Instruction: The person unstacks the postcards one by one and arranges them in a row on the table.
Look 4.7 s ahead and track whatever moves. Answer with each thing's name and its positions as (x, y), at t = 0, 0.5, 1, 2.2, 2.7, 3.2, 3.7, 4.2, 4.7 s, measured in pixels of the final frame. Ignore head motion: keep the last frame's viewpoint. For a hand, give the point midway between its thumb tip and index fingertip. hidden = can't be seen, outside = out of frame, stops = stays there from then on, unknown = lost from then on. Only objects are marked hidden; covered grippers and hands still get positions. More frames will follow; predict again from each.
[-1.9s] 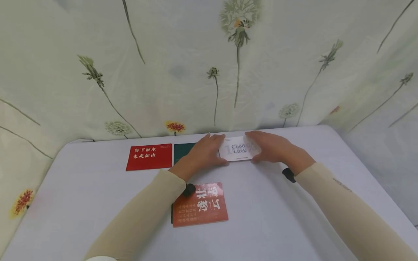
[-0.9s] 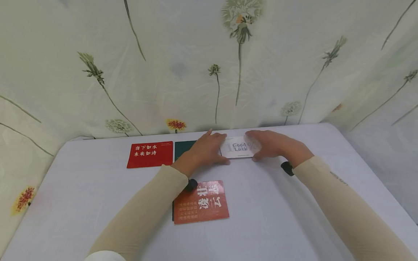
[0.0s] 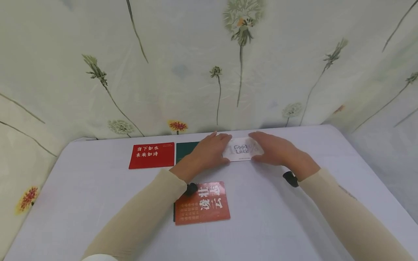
left hand: (238, 148) (234, 152) (226, 159) (202, 194) (194, 203) stops
right hand: (258, 147) (250, 146) (240, 156) (215, 194) (219, 199) stops

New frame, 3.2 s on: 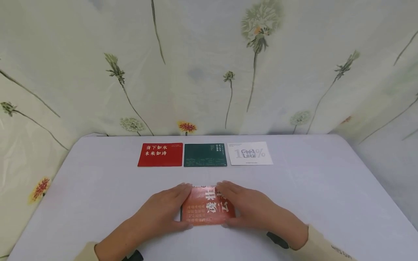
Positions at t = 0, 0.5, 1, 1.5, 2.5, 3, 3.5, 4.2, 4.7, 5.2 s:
orange postcard with white characters: (208, 205) (209, 206) (209, 205) (209, 205) (220, 197) (231, 195) (240, 193) (257, 187) (262, 183) (263, 183)
left hand: (200, 204) (200, 203) (201, 204) (201, 204) (212, 197) (222, 194) (231, 192) (246, 187) (252, 182) (254, 182)
right hand: (227, 202) (227, 203) (227, 203) (228, 202) (239, 195) (249, 194) (258, 192) (271, 187) (276, 183) (275, 182)

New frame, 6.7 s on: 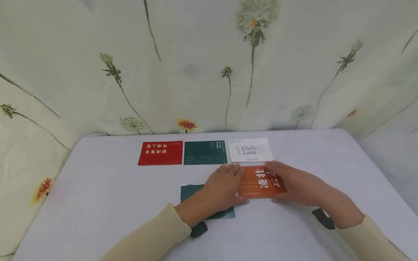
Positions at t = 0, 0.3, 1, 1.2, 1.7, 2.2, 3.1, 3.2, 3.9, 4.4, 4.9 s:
left hand: (252, 184) (250, 183) (241, 182) (239, 183) (234, 186) (231, 189) (217, 195) (215, 195) (206, 201) (202, 201) (201, 201)
right hand: (274, 180) (272, 181) (262, 184) (258, 187) (250, 189) (243, 192) (234, 197) (233, 197) (228, 199) (225, 199) (229, 200)

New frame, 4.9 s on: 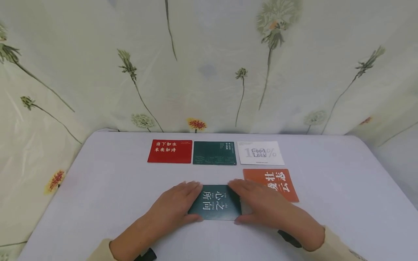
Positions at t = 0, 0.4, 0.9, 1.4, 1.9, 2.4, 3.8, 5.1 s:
dark green postcard with large white characters: (215, 202) (215, 203) (215, 202) (214, 200) (211, 198) (203, 194) (171, 181) (163, 179)
left hand: (209, 202) (210, 203) (209, 204) (209, 202) (204, 199) (196, 195) (168, 182) (160, 178)
right hand: (238, 202) (237, 202) (238, 201) (238, 200) (235, 197) (227, 193) (197, 182) (189, 182)

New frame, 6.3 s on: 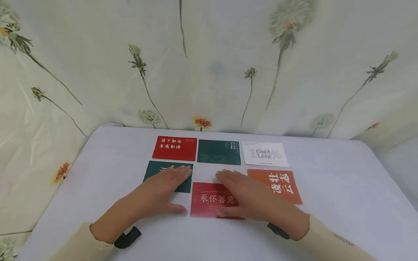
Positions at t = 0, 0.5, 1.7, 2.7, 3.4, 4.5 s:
crimson postcard with one line of characters: (217, 200) (217, 200) (220, 200) (221, 184) (222, 180) (223, 188)
left hand: (197, 188) (205, 198) (206, 198) (208, 185) (210, 180) (210, 187)
right hand: (225, 193) (243, 200) (244, 201) (245, 186) (246, 182) (249, 188)

